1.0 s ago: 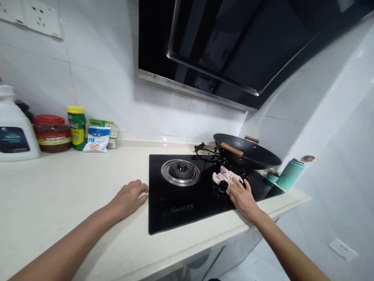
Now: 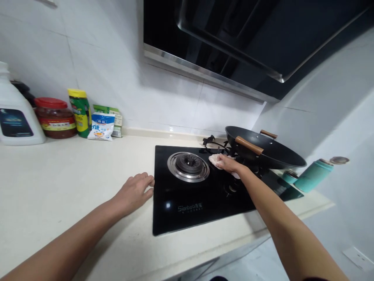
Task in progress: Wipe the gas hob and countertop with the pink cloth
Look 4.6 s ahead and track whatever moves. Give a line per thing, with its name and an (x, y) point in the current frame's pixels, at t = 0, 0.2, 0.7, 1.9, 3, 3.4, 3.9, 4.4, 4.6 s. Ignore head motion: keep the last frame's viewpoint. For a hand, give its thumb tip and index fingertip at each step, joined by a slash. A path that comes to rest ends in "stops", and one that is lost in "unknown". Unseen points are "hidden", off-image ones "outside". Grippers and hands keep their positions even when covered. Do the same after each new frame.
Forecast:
pink cloth: (217, 161) (214, 164) (203, 204) hidden outside (217, 231) (210, 232) outside outside
left hand: (152, 188)/(152, 190) (151, 188)/(152, 190) (154, 188)/(152, 188) (154, 187)/(151, 185) (112, 256)/(116, 242) (108, 257)/(115, 240) (106, 256)/(113, 240) (99, 252)/(105, 233) (103, 247)/(103, 231)
right hand: (217, 165)/(216, 161) (212, 169)/(210, 160) (197, 228)/(194, 206) unknown

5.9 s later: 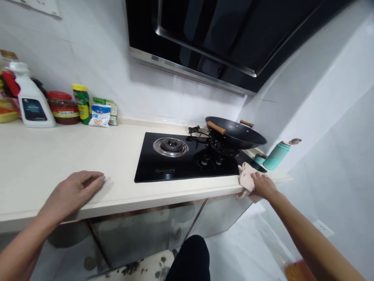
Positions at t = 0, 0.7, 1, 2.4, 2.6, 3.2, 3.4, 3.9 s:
pink cloth: (247, 180) (146, 199) (95, 204) (103, 207) (37, 218) (62, 221) (80, 211) (132, 192)
left hand: (104, 179)/(102, 179) (98, 184)/(103, 181) (108, 203)/(113, 185) (109, 228)/(116, 201) (37, 236)/(49, 202) (76, 219)/(82, 189) (105, 199)/(112, 180) (145, 174)/(143, 164)
right hand: (252, 190)/(252, 179) (152, 210)/(153, 195) (101, 225)/(98, 194) (200, 176)/(202, 173) (200, 176)/(202, 173) (199, 175)/(201, 172) (199, 175)/(201, 172) (195, 175)/(194, 174)

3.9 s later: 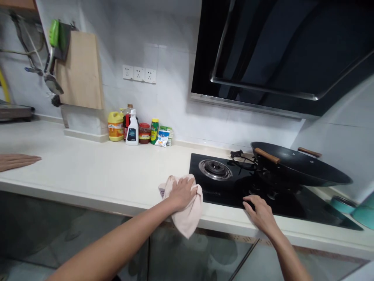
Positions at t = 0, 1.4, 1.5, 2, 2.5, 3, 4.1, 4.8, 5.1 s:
pink cloth: (186, 203) (194, 155) (196, 154) (223, 160) (211, 157) (199, 155) (212, 202) (191, 179) (192, 165)
left hand: (197, 189)/(194, 179) (206, 152)/(197, 150) (209, 152)/(200, 150) (235, 163)/(228, 158) unknown
right hand: (245, 203)/(242, 201) (209, 176)/(211, 180) (213, 173)/(214, 177) (225, 163)/(224, 167) (224, 164)/(223, 168) (228, 162)/(225, 165) (232, 167)/(230, 169) (224, 167)/(222, 170) (223, 165)/(222, 169)

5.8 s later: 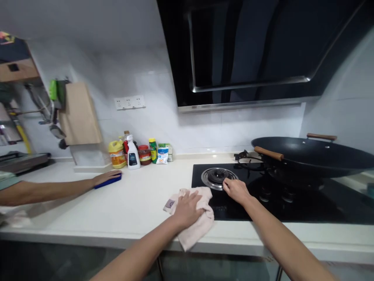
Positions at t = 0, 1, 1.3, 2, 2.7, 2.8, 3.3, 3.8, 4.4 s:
pink cloth: (193, 214) (172, 245) (167, 226) (169, 205) (188, 167) (190, 166) (212, 164) (207, 165) (201, 166)
left hand: (203, 210)/(201, 196) (167, 248)/(173, 212) (152, 225)/(157, 208) (177, 206)/(176, 199) (191, 163)/(190, 163) (192, 161)/(192, 161) (216, 165)/(215, 163) unknown
right hand: (225, 183)/(225, 187) (183, 226)/(182, 213) (191, 203)/(193, 194) (224, 168)/(223, 169) (202, 186)/(203, 190) (203, 184)/(204, 188) (204, 180)/(205, 183) (211, 174)/(208, 175) (221, 168)/(219, 167)

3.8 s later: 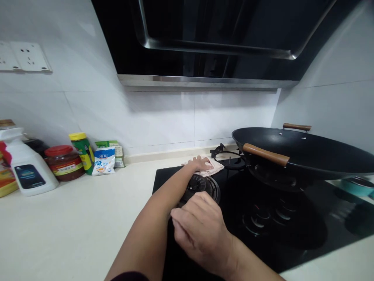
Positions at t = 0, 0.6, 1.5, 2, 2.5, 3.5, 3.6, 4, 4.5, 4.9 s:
pink cloth: (176, 171) (167, 174) outside outside outside (136, 179) (133, 181) (60, 272) outside outside
right hand: (180, 219)/(173, 220) (197, 193)/(194, 192) (200, 193)/(198, 194) (170, 237)/(164, 225) outside (134, 179)/(141, 172) (129, 180)/(138, 173) outside/(63, 245) outside outside

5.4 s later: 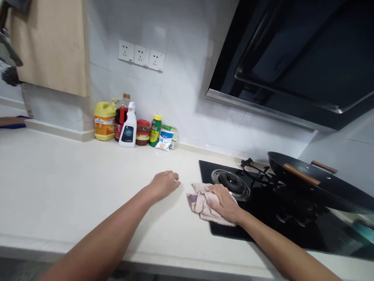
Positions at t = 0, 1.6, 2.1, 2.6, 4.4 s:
pink cloth: (208, 204) hidden hidden (249, 203) hidden
left hand: (178, 182)/(178, 182) (179, 183)/(178, 186) (179, 185)/(178, 186) (181, 188)/(180, 187) (180, 190)/(181, 189)

